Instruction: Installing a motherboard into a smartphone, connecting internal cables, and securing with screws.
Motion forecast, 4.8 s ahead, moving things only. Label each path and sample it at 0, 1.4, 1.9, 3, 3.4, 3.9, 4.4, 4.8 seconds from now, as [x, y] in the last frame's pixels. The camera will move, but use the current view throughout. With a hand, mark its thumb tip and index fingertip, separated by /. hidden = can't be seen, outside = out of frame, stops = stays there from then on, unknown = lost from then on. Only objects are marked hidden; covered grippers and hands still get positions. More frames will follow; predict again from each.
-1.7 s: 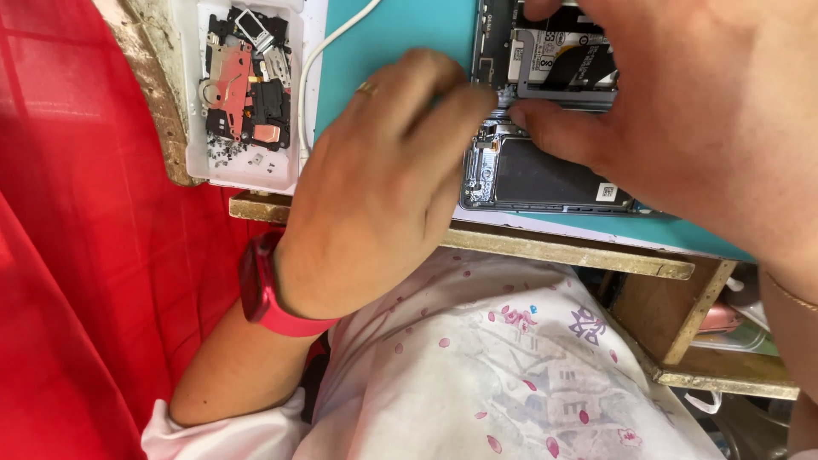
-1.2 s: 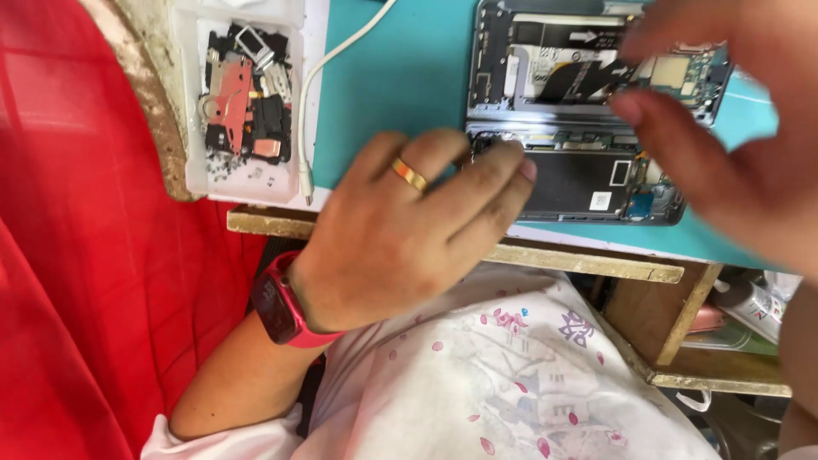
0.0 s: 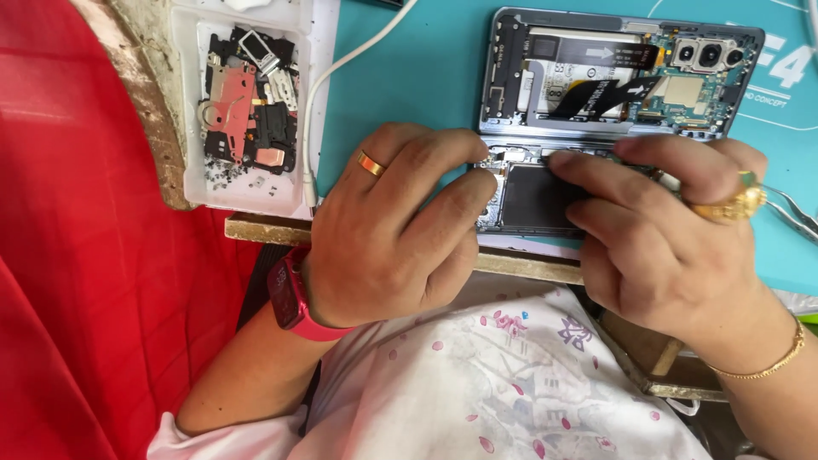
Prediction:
left hand: [458, 196]/[484, 179] [457, 193]/[479, 182] [530, 227]/[563, 165] [539, 239]/[540, 161] [536, 238]/[534, 164] [535, 237]/[530, 164] [539, 233]/[531, 164] [582, 164]/[589, 120]
right hand: [607, 215]/[589, 214] [612, 221]/[588, 222] [772, 238]/[735, 255] [715, 236]/[686, 243] [706, 240]/[682, 243] [760, 244]/[724, 254] [728, 276]/[701, 278] [717, 263]/[686, 274]

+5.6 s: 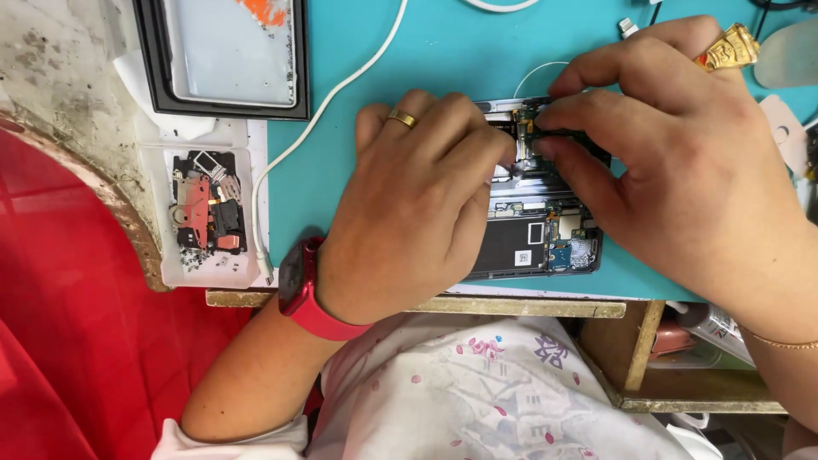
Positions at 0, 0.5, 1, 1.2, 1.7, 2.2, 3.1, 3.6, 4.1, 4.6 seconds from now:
left hand: [477, 171]/[496, 167] [465, 179]/[479, 181] [469, 182]/[483, 182] [469, 183]/[482, 185] [478, 189]/[490, 184] [462, 182]/[474, 185] [477, 195]/[490, 180] [465, 187]/[482, 186] [466, 182]/[481, 182] [461, 179]/[469, 182]
right hand: [544, 126]/[553, 126] [541, 113]/[538, 125] [548, 132]/[541, 116] [564, 122]/[548, 117] [590, 142]/[574, 141] [546, 109]/[542, 120] [586, 186]/[558, 190] [576, 193]/[551, 187] [563, 192]/[549, 188] [563, 194]/[545, 187]

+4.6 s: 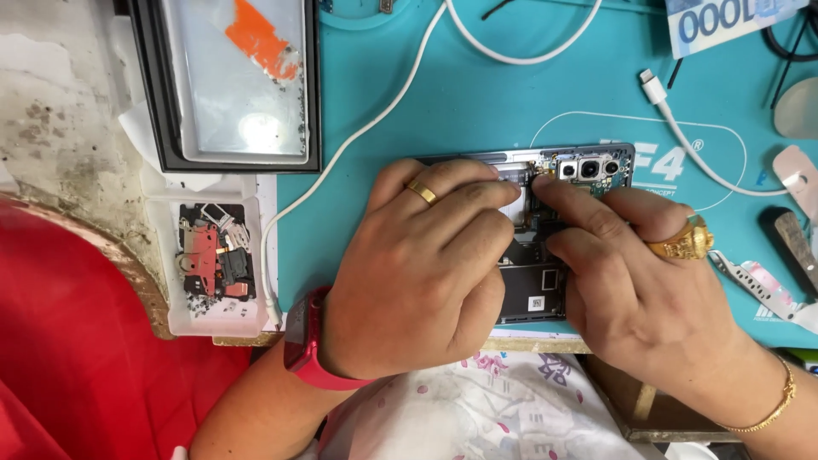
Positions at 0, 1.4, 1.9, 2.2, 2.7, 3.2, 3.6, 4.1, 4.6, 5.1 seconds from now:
left hand: [484, 246]/[492, 247] [496, 191]/[518, 190] [508, 209]/[532, 213] [510, 204]/[534, 200] [507, 201]/[530, 204] [507, 201]/[526, 202] [508, 203]/[523, 198] [512, 215]/[545, 178] [517, 217]/[543, 177] [499, 217]/[527, 183]
right hand: [586, 255]/[566, 242] [633, 270]/[617, 282] [626, 272]/[612, 278] [608, 266]/[588, 264] [605, 259]/[580, 266] [596, 261]/[584, 273] [596, 274]/[582, 274] [614, 271]/[594, 274] [605, 257]/[589, 261] [608, 249]/[579, 247]

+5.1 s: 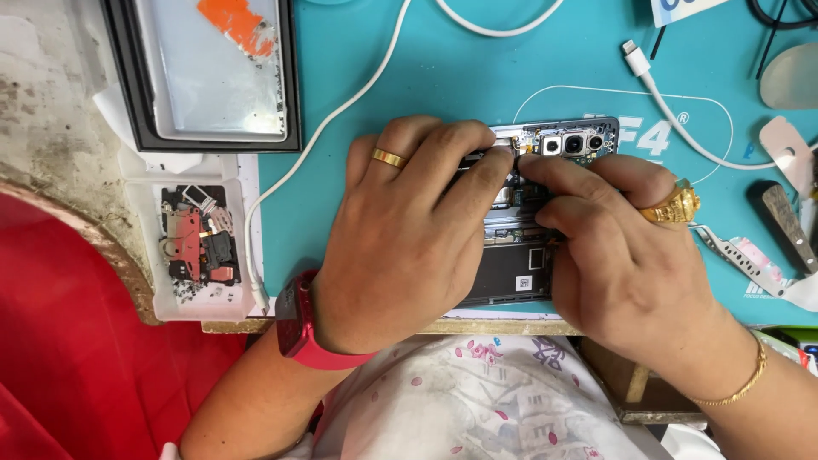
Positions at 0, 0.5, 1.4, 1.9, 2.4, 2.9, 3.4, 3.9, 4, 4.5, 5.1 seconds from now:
left hand: [476, 191]/[503, 155] [513, 184]/[530, 182] [526, 198]/[524, 193] [516, 217]/[520, 197] [493, 190]/[534, 183] [504, 190]/[564, 187] [505, 192]/[517, 203] [500, 188]/[510, 205] [502, 188]/[511, 204] [495, 189]/[514, 185] [485, 188]/[512, 185]
right hand: [586, 222]/[558, 222] [673, 260]/[652, 276] [634, 261]/[618, 271] [623, 257]/[609, 267] [637, 247]/[617, 259] [615, 250]/[584, 250] [617, 241]/[584, 252] [611, 240]/[581, 254] [608, 243]/[580, 256] [597, 249]/[578, 250] [591, 254]/[577, 252]

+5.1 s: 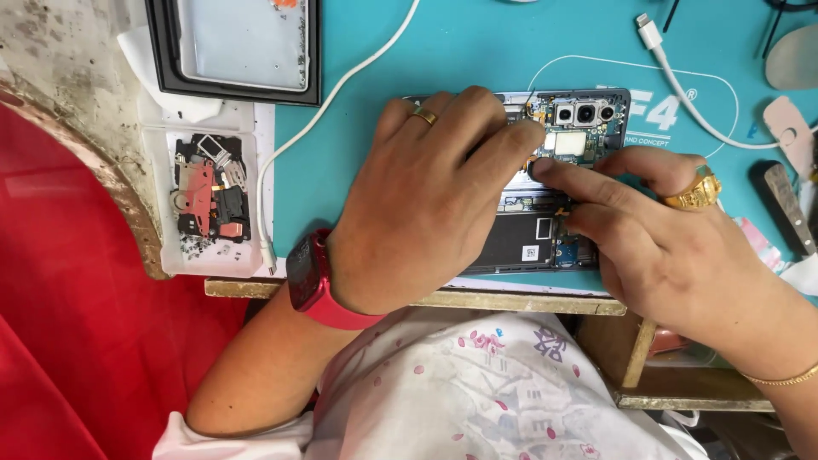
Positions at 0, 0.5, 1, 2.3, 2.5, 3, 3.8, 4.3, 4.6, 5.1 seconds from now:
left hand: [500, 142]/[527, 139] [489, 138]/[528, 132] [491, 148]/[534, 124] [475, 179]/[492, 113] [506, 160]/[483, 102] [514, 157]/[483, 96] [505, 166]/[475, 96] [522, 154]/[478, 80] [529, 155]/[477, 77] [577, 188]/[501, 79]
right hand: [598, 217]/[585, 216] [615, 248]/[605, 254] [595, 245]/[593, 254] [660, 262]/[651, 283] [673, 252]/[652, 275] [619, 220]/[594, 222] [596, 218]/[577, 220] [642, 212]/[616, 221] [608, 223]/[590, 226] [699, 262]/[673, 284]

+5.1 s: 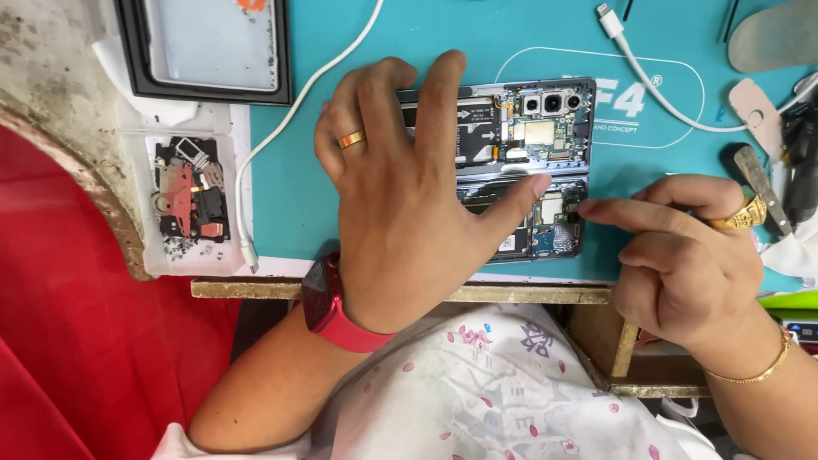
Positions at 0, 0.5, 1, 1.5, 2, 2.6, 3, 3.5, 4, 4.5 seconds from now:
opened foldable smartphone: [483, 174] [483, 174] [483, 174] [483, 174] [497, 181] [557, 189] [536, 186] [598, 186] [577, 204] [641, 252]
white charging cable: [305, 89] [305, 89] [305, 89] [305, 89] [305, 89] [305, 89] [305, 89] [364, 90] [408, 84] [343, 77]
left hand: [541, 173]/[455, 68] [539, 179]/[464, 73] [484, 268]/[403, 153] [390, 289]/[339, 168] [362, 315]/[341, 223] [201, 287]/[235, 268] [210, 273]/[218, 222] [225, 234]/[233, 239] [422, 390]/[441, 232] [520, 353]/[537, 288]
right hand: [664, 241]/[642, 265] [608, 253]/[599, 266] [630, 245]/[629, 226] [614, 251]/[629, 163] [598, 169]/[587, 132] [702, 171]/[666, 98] [696, 165]/[646, 93] [813, 172]/[765, 79] [790, 122]/[715, 43] [742, 325]/[589, 130]

